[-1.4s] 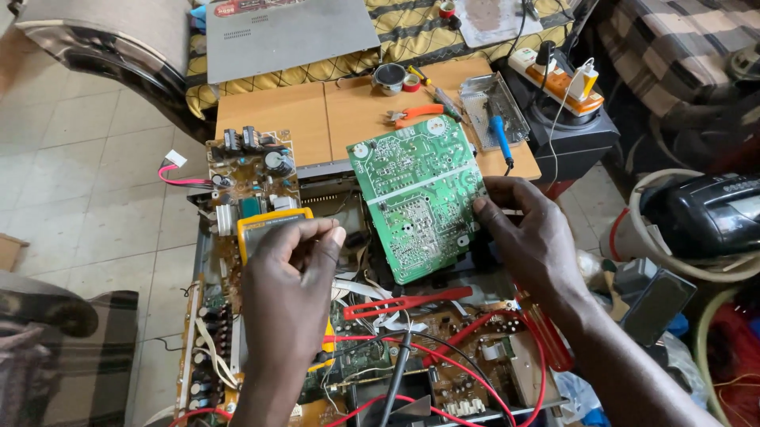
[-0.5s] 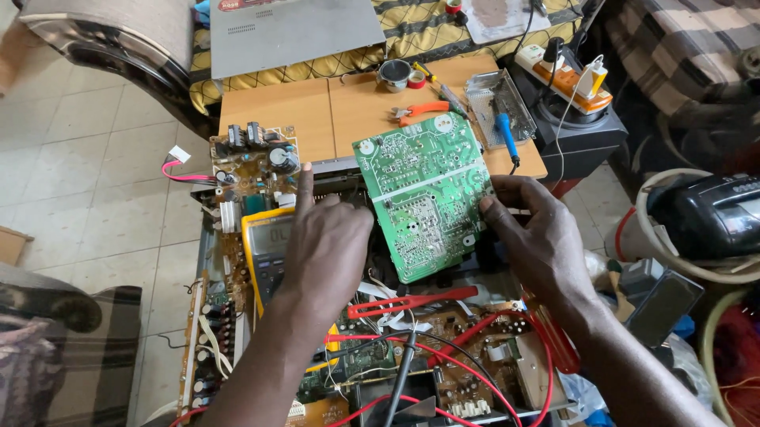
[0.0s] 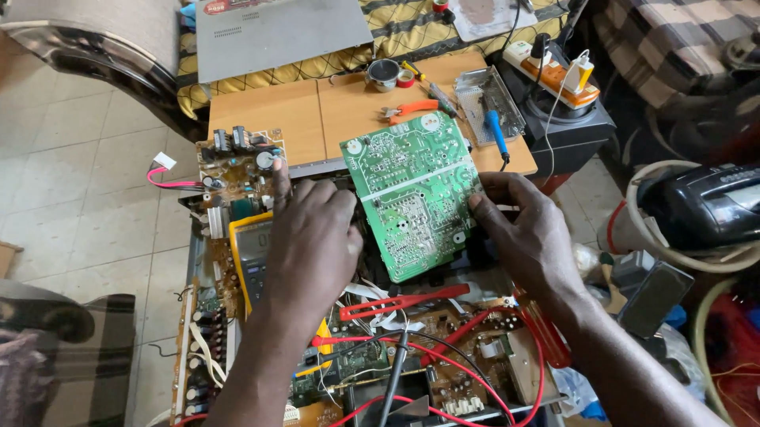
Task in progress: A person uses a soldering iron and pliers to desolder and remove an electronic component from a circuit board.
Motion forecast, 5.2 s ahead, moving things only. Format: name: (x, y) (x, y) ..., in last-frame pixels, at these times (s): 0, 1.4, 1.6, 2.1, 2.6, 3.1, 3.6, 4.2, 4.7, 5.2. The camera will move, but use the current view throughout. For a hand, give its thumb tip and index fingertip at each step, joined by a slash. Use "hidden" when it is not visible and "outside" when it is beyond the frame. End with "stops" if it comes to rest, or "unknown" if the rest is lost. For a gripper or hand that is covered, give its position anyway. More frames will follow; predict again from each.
small dark blue electronic component: hidden (392, 206) (393, 205) (390, 202) (391, 207) (390, 206) (398, 206) (423, 224) (418, 224) (376, 204)
small metal blade: (414, 407) (413, 409) (416, 397) (422, 367) (495, 280) (472, 255) (455, 215) (436, 217) (448, 213) hidden
left hand: (347, 230)/(347, 214) (405, 220)/(407, 184) (404, 217)/(409, 194) (403, 214)/(396, 201) (409, 222)/(402, 202) (404, 217)/(406, 199) (402, 218)/(413, 196) (419, 231)/(426, 207) (421, 231)/(424, 211) (383, 208)/(384, 192)
right hand: (468, 195)/(478, 181) (420, 414)/(428, 395) (424, 414)/(434, 403) (443, 363)/(449, 363) (496, 255)/(506, 260) (488, 258)/(461, 242) (454, 230)/(454, 202) (443, 226)/(441, 216) (450, 218)/(447, 204) (467, 214)/(472, 202)

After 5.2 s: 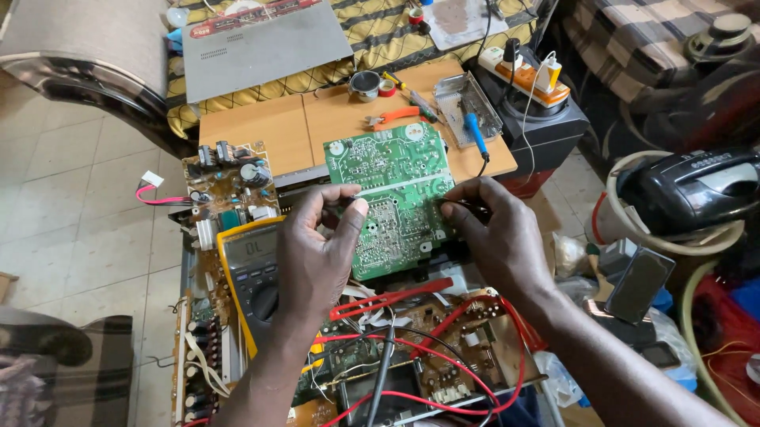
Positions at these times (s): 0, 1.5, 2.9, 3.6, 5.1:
green circuit board: (393, 198) (383, 210) (395, 251) stops
small dark blue electronic component: (353, 204) (354, 268) (338, 284) (399, 306) (403, 311)
left hand: (360, 206)/(360, 193) (363, 277)/(350, 258) (351, 291)/(339, 266) (400, 323)/(401, 291) (406, 328)/(405, 300)
right hand: (441, 209)/(446, 198) (432, 240)/(436, 234) (462, 284)/(459, 281) (421, 313)/(416, 300) (421, 318)/(413, 311)

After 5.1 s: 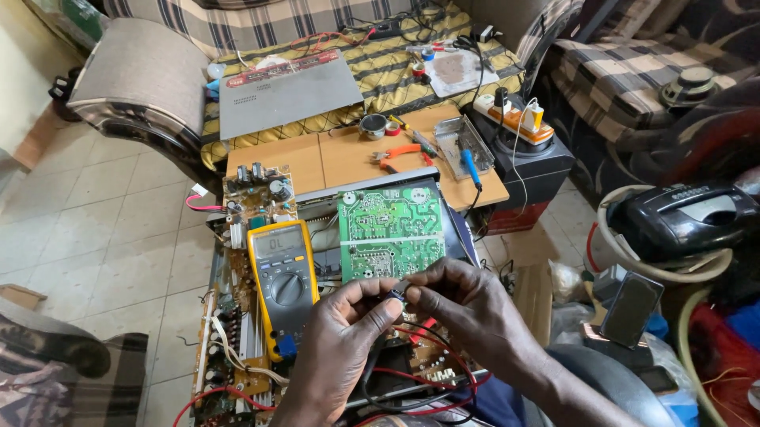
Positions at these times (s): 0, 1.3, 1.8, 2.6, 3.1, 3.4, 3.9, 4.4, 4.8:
right hand: (411, 293)/(406, 292) (413, 295)/(408, 288) (419, 287)/(419, 278) (411, 307)/(413, 295) (420, 291)/(421, 286) (416, 299)/(418, 295) stops

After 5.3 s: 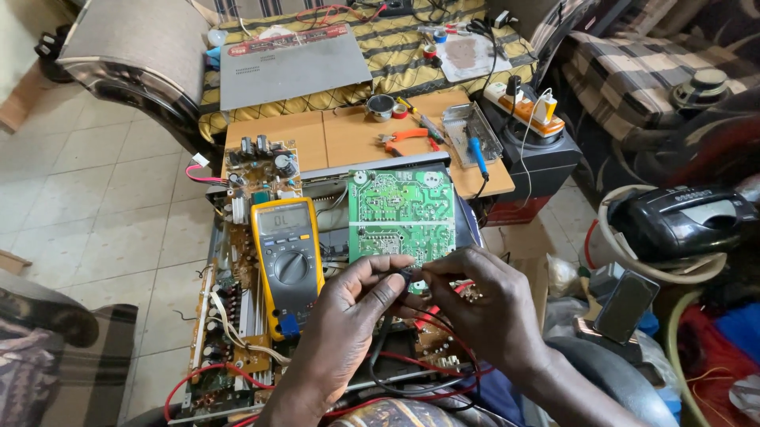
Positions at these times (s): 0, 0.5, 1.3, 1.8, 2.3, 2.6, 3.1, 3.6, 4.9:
small metal blade: (422, 272) (426, 265) (434, 256) (418, 269) (416, 271) (417, 269) (417, 267) (418, 264) hidden
left hand: (399, 278)/(413, 262) (407, 285)/(416, 268) (386, 273)/(403, 259) (404, 288)/(410, 265) (404, 289)/(411, 267) (406, 290)/(410, 268) (405, 290)/(414, 273) (406, 287)/(408, 269) (412, 287)/(413, 270)

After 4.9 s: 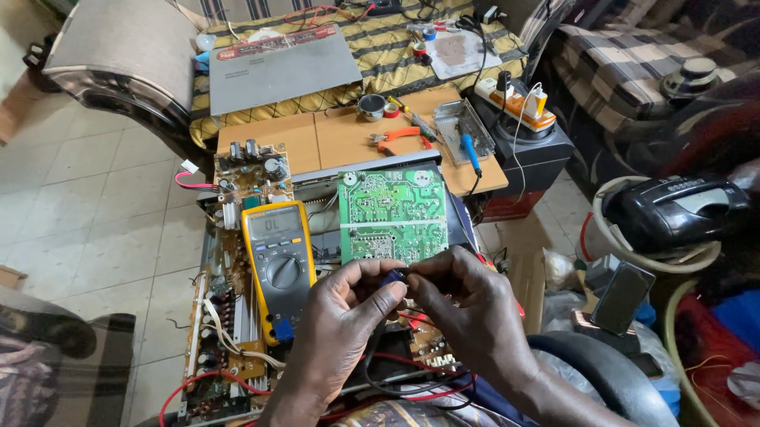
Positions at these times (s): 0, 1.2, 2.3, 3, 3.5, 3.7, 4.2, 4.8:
small dark blue electronic component: (394, 278) (402, 273) (406, 268) (406, 270) (398, 276) (394, 276) (399, 278) (392, 277)
left hand: (401, 287)/(403, 269) (402, 281)/(409, 264) (398, 275)/(409, 258) (399, 269)/(418, 262) (385, 267)/(413, 261) (378, 263)/(408, 263) (389, 270)/(418, 270) (377, 269)/(406, 262)
right hand: (410, 283)/(412, 280) (419, 273)/(415, 265) (423, 270)/(423, 261) (424, 280)/(426, 274) (422, 277)/(427, 268) (419, 280)/(428, 271) (419, 283)/(426, 277) (424, 274)/(432, 270)

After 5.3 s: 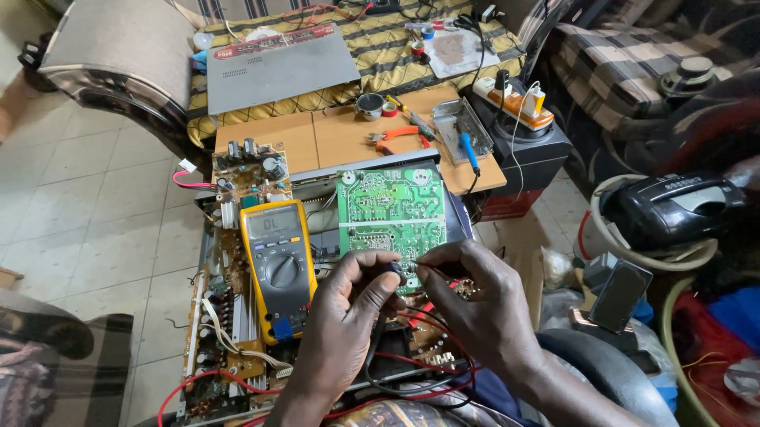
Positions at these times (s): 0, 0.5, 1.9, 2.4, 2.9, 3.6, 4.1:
left hand: (393, 279)/(399, 260) (397, 280)/(394, 253) (400, 284)/(402, 269) (406, 287)/(401, 272) stops
right hand: (421, 275)/(424, 267) (417, 279)/(418, 274) (416, 277)/(413, 264) (413, 278)/(411, 270) (415, 276)/(416, 270) (411, 275)/(408, 269) (409, 278)/(408, 276)

